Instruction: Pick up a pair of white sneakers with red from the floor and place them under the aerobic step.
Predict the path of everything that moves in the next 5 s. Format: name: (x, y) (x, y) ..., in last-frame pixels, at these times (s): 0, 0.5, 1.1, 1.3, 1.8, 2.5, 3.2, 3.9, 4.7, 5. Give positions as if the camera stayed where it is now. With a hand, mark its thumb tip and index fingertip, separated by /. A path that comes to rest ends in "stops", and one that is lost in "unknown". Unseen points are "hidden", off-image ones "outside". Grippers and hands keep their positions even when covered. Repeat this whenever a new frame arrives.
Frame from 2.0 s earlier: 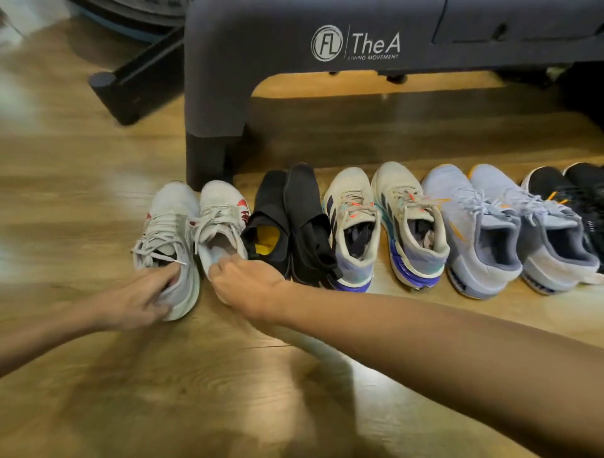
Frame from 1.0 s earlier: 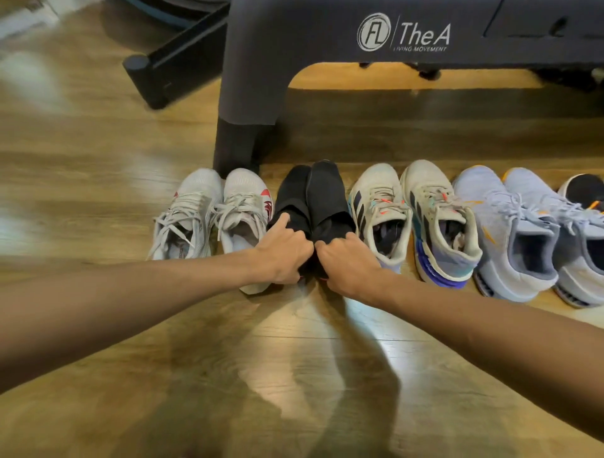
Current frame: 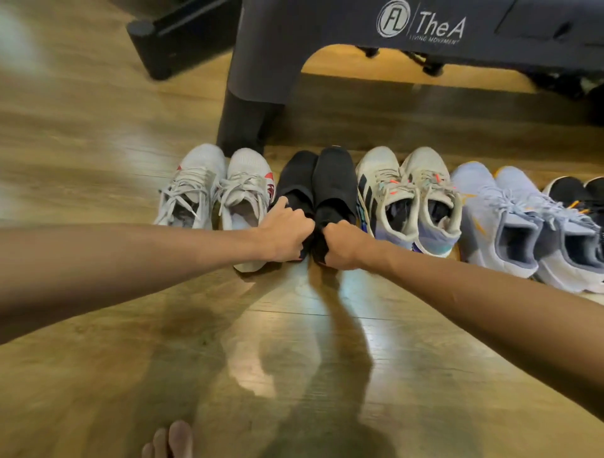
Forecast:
white sneaker with red (right shoe): (246, 200) (246, 200) (246, 200) (246, 200) (246, 200) (246, 200) (246, 200) (229, 217) (225, 230) (225, 230)
black slip-on shoe (left shoe): (295, 198) (300, 202) (300, 202) (300, 202) (303, 207) (296, 209) (289, 209) (288, 210) (267, 220) (259, 210)
black slip-on shoe (right shoe): (335, 196) (364, 212) (364, 212) (364, 212) (364, 212) (339, 215) (330, 211) (333, 211) (337, 212) (361, 202)
left hand: (299, 242)/(296, 231) (401, 211)/(378, 203) (414, 256)/(402, 226) (432, 249)/(431, 230) (328, 199)/(324, 179) (302, 213)/(301, 175) (291, 218)/(272, 217) (274, 202)/(264, 171) (278, 203)/(273, 187) (359, 139)/(363, 140)
right hand: (322, 253)/(326, 245) (428, 177)/(423, 188) (422, 250)/(434, 236) (444, 256)/(451, 242) (400, 195)/(401, 193) (313, 201)/(333, 180) (322, 197)/(343, 176) (311, 195)/(318, 168) (319, 190)/(333, 177) (360, 152)/(366, 131)

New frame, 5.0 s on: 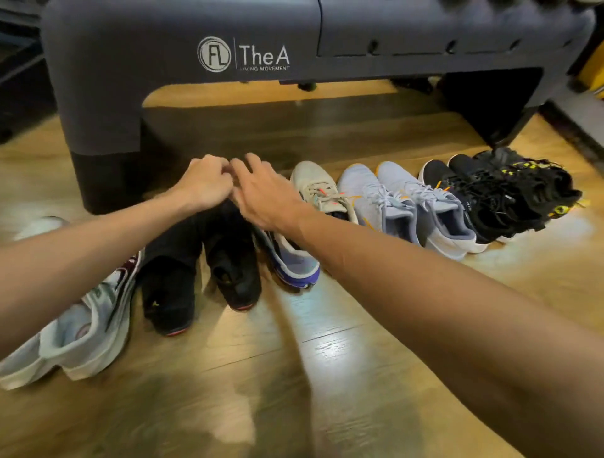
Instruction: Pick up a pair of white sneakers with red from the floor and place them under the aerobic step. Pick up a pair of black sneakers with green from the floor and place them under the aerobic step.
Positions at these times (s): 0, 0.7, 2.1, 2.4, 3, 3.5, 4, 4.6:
light blue sneaker (left shoe): (377, 206) (379, 216) (429, 183) (429, 183) (429, 183) hidden hidden hidden
light blue sneaker (right shoe): (427, 208) (424, 202) (443, 182) (443, 182) (443, 182) hidden hidden hidden
left hand: (228, 172)/(236, 171) (410, 265)/(398, 230) (492, 154)/(477, 101) unknown
right hand: (230, 186)/(233, 163) (437, 227)/(442, 223) (564, 109)/(590, 81) unknown

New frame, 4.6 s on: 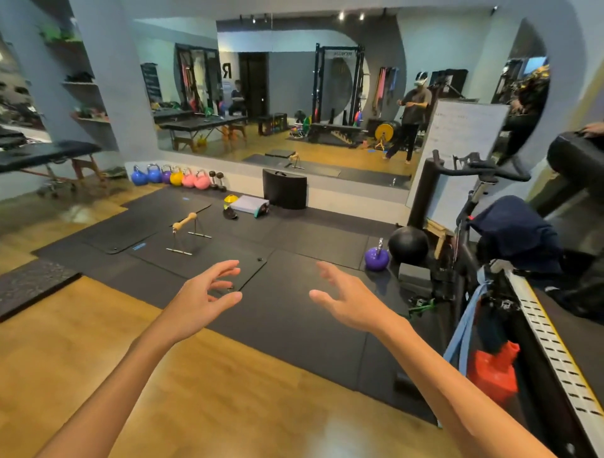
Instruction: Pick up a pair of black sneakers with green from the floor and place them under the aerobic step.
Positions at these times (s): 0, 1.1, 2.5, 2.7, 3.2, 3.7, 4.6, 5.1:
black sneaker with green (left shoe): (230, 213) (230, 213) (230, 213) (230, 213) (230, 213) (230, 213) (230, 216) (237, 203)
left hand: (239, 293)/(239, 261) (260, 164)/(259, 157) (247, 154)/(244, 147) (245, 158)/(242, 153) (236, 159)/(234, 157) (237, 178)/(233, 178) (230, 208)/(224, 206) (239, 202)/(240, 199)
right hand: (311, 290)/(318, 260) (282, 165)/(282, 160) (260, 155)/(258, 153) (259, 158)/(259, 155) (255, 158)/(255, 160) (252, 175)/(253, 173) (261, 202)/(266, 205) (264, 204)/(269, 207)

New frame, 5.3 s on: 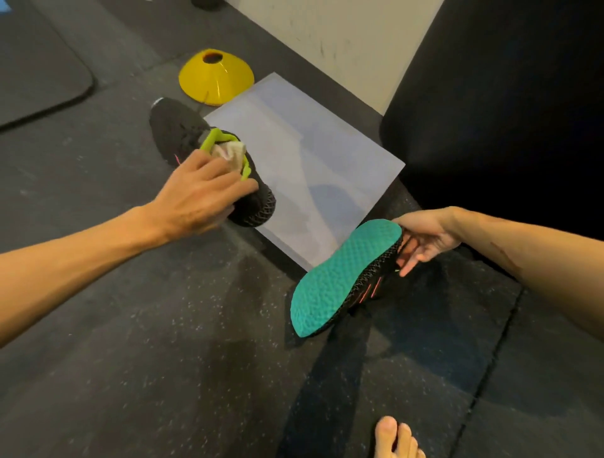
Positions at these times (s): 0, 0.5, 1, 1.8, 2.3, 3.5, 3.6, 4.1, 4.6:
black sneaker with green (left shoe): (212, 162) (254, 187) (253, 186) (252, 180) hidden hidden hidden hidden hidden
black sneaker with green (right shoe): (346, 277) (324, 267) (313, 177) (300, 173) hidden hidden hidden hidden hidden
left hand: (228, 187)/(249, 178) (247, 221)/(273, 190) (279, 219)/(257, 206) (265, 192)/(273, 182) unknown
right hand: (383, 231)/(392, 263) (345, 211)/(353, 203) (322, 159)/(313, 163) (301, 208)/(307, 199) unknown

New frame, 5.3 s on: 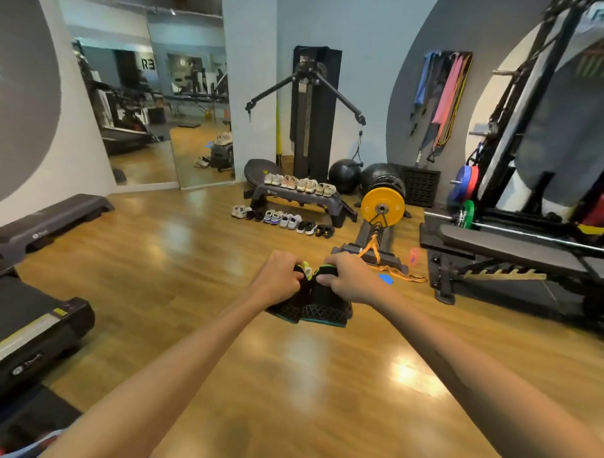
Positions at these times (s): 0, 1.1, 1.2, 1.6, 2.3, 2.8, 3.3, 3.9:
black sneaker with green (left shoe): (292, 297) (300, 179) (299, 175) (302, 163) (323, 166) (338, 177) (344, 210) (342, 226)
black sneaker with green (right shoe): (327, 300) (327, 183) (329, 180) (326, 165) (341, 163) (348, 178) (351, 215) (349, 230)
left hand: (300, 272)/(300, 273) (298, 172)/(301, 172) (298, 168)/(301, 167) (302, 157)/(306, 157) (324, 165)/(327, 163) (335, 178)/(338, 178) (340, 215)/(342, 212) (341, 231)/(342, 231)
right hand: (316, 276)/(326, 277) (324, 181)/(327, 178) (326, 178)/(328, 176) (326, 164)/(327, 162) (341, 162)/(341, 162) (348, 179)/(350, 179) (349, 219)/(349, 218) (345, 235)/(347, 235)

